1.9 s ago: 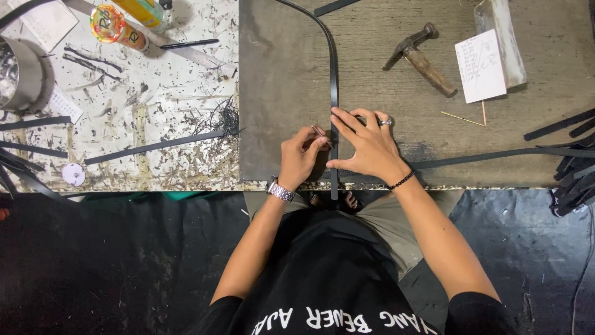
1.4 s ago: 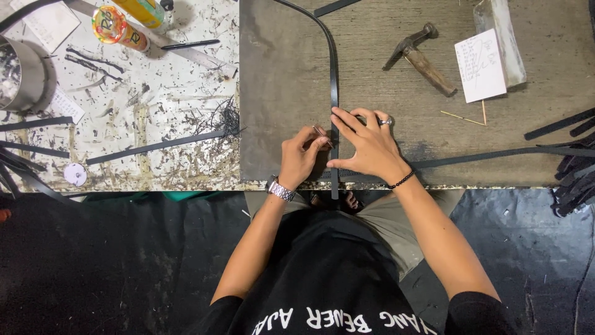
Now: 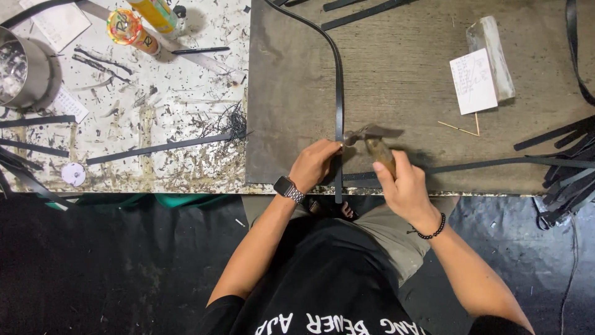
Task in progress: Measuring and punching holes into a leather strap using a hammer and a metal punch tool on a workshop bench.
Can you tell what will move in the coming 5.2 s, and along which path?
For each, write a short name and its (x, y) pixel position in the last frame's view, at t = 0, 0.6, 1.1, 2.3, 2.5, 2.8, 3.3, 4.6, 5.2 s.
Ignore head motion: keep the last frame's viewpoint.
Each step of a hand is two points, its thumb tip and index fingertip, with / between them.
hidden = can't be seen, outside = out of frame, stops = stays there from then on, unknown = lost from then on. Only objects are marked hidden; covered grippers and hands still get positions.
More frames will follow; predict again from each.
wooden-handled hammer: (379, 152) (376, 157) (400, 109) (400, 109) (400, 109) (400, 109) (391, 123) (404, 134) (386, 111)
thin metal hole punch: (340, 145) (344, 145) (341, 149) (331, 129) (331, 129) (341, 135) (341, 137) stops
left hand: (331, 151)/(343, 147) (333, 151)/(342, 151) (336, 154)/(344, 150) (334, 133)/(335, 131) (335, 136)/(335, 133) (342, 138)/(343, 135) (339, 140)/(341, 137) (339, 143)/(343, 139) (343, 145)/(345, 138)
right hand: (378, 164)/(384, 163) (372, 171)/(382, 166) (347, 154)/(340, 133) (338, 166)/(340, 134) (338, 165)/(339, 133) (354, 144)/(351, 127) (385, 141)/(387, 137) (398, 151)/(397, 144) (379, 131)/(395, 113)

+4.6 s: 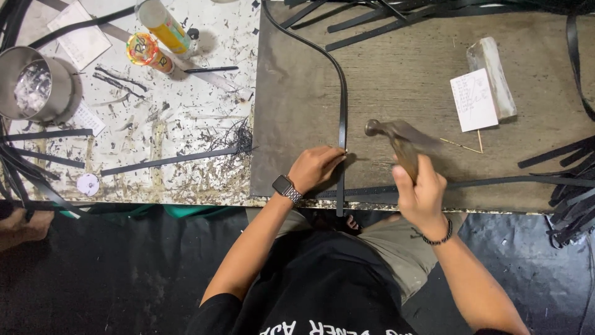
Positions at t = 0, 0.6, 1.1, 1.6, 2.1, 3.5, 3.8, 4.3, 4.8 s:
wooden-handled hammer: (403, 151) (387, 127) (392, 131) (392, 131) (392, 131) (397, 126) (405, 160) (379, 154) (405, 128)
thin metal hole punch: (345, 153) (348, 152) (332, 138) (334, 138) (331, 137) (344, 148) stops
left hand: (341, 158)/(345, 154) (345, 159)/(346, 152) (324, 131)/(325, 134) (337, 141)/(336, 140) (335, 138)/(336, 138) (338, 153)/(345, 147) stops
right hand: (399, 166)/(397, 159) (381, 146)/(396, 129) (340, 172)/(345, 144) (340, 175)/(344, 146) (342, 174)/(348, 172) (396, 136)/(406, 136) (396, 173)/(397, 170) (376, 171)/(384, 172) (347, 160)/(347, 143)

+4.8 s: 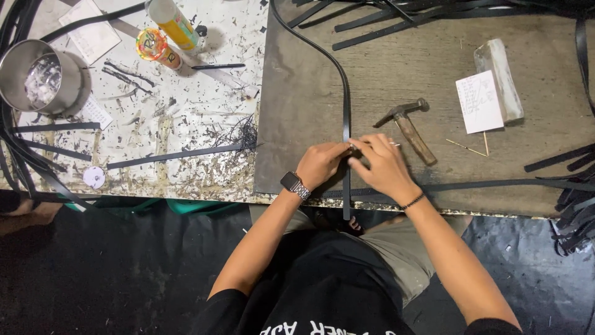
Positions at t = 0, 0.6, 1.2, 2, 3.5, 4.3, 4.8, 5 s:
wooden-handled hammer: (409, 129) (409, 129) (409, 129) (417, 155) (402, 119) (402, 119) (403, 115) (411, 118)
thin metal hole punch: (351, 147) (333, 134) (336, 137) (347, 141) (332, 129) (333, 130) (343, 136) (346, 134)
left hand: (338, 153)/(350, 146) (339, 136)/(338, 137) (341, 140)/(340, 141) (336, 145)/(345, 142) (337, 132)/(337, 133) (338, 134)/(338, 133) (338, 142)/(343, 141) (337, 141)/(344, 138)
right hand: (351, 160)/(350, 143) (339, 169)/(348, 145) (339, 169)/(349, 146) (407, 166)/(411, 161) (339, 165)/(345, 135) (340, 164)/(345, 135) (399, 135)/(416, 130) (410, 131)/(413, 139)

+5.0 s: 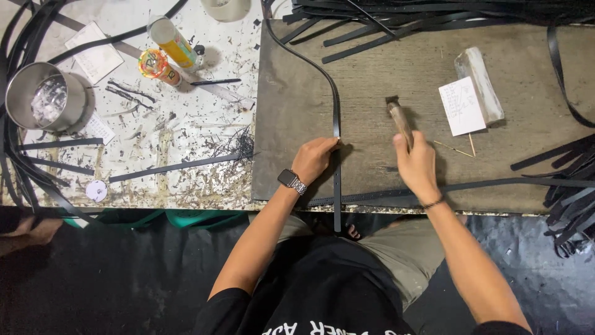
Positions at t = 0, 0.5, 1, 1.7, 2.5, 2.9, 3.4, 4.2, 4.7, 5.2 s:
wooden-handled hammer: (399, 121) (370, 148) (401, 125) (386, 116) (386, 116) (386, 116) (386, 116) (366, 149) (399, 128) (385, 115)
thin metal hole punch: (338, 140) (340, 140) (340, 139) (313, 127) (326, 132) (328, 133) (334, 132) (338, 136) stops
left hand: (330, 146)/(337, 143) (331, 145)/(339, 143) (331, 145)/(338, 141) (313, 126)/(317, 126) (330, 135)/(328, 136) (331, 138)/(331, 139) (336, 138)/(332, 137) (337, 140)/(335, 143) stops
right hand: (399, 133)/(402, 142) (371, 167)/(384, 169) (393, 143)/(404, 153) (332, 162)/(333, 135) (328, 167)/(337, 138) (329, 166)/(340, 142) (387, 135)/(400, 123) (363, 165)/(379, 165) (392, 147)/(405, 157) (339, 156)/(339, 134)

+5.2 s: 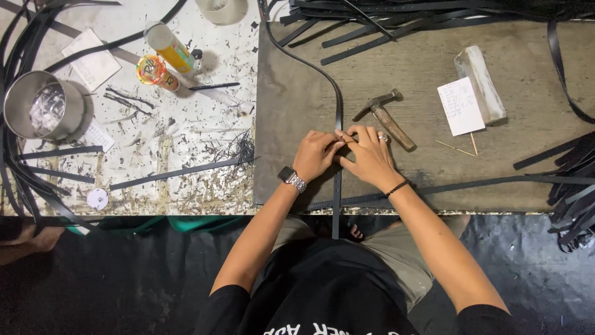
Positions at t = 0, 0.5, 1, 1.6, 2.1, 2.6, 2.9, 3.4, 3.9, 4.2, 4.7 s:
wooden-handled hammer: (386, 117) (386, 117) (386, 117) (386, 117) (393, 111) (390, 134) (390, 116) stops
thin metal hole punch: (340, 139) (329, 130) (331, 132) (339, 138) (340, 138) (340, 138) (340, 138) (326, 127) (329, 128) (329, 128) (335, 130)
left hand: (340, 145)/(337, 146) (335, 134)/(332, 135) (336, 137)/(332, 136) (337, 143)/(339, 145) (335, 144)/(339, 143) (335, 144)/(340, 142) (335, 145)/(340, 142) (333, 131)/(332, 134) (334, 133)/(333, 134) (335, 134)/(333, 134) (336, 137)/(336, 138)
right hand: (341, 160)/(341, 137) (333, 173)/(341, 141) (333, 173)/(342, 143) (346, 153)/(355, 130) (391, 134)/(396, 142) (387, 154)/(401, 152) (360, 139)/(364, 120) (336, 164)/(342, 139) (336, 164)/(343, 139) (336, 164)/(343, 139) (341, 157)/(346, 135)

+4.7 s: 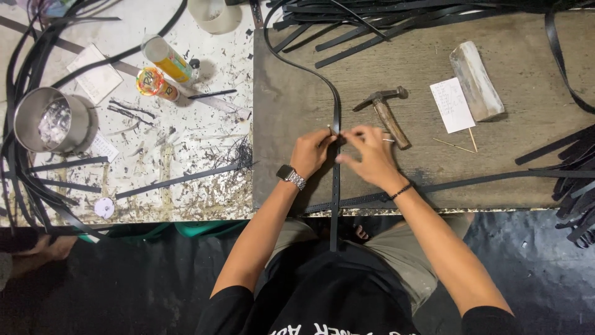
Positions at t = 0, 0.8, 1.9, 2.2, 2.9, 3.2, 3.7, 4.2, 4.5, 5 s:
wooden-handled hammer: (387, 114) (368, 140) (377, 115) (377, 115) (377, 115) (377, 115) (386, 105) (388, 112) (381, 110) (381, 110)
thin metal hole punch: (331, 131) (337, 132) (322, 122) (323, 123) (330, 123) (334, 125) (338, 127) (338, 126) (336, 125) (325, 115)
left hand: (333, 138)/(333, 139) (331, 140)/(337, 138) (329, 126)/(328, 128) (328, 128)/(328, 129) (331, 131)/(332, 132) (329, 132)/(331, 135) (334, 133)/(337, 132) (333, 133)/(337, 132) (333, 133)/(336, 132) (327, 119)/(329, 119)
right hand: (338, 158)/(343, 136) (369, 158)/(385, 164) (332, 158)/(338, 131) (331, 158)/(338, 131) (332, 159)/(342, 136) (341, 148)/(345, 127) (380, 121)/(387, 117) (384, 127)/(397, 122) (343, 140)/(343, 121) (331, 154)/(339, 125)

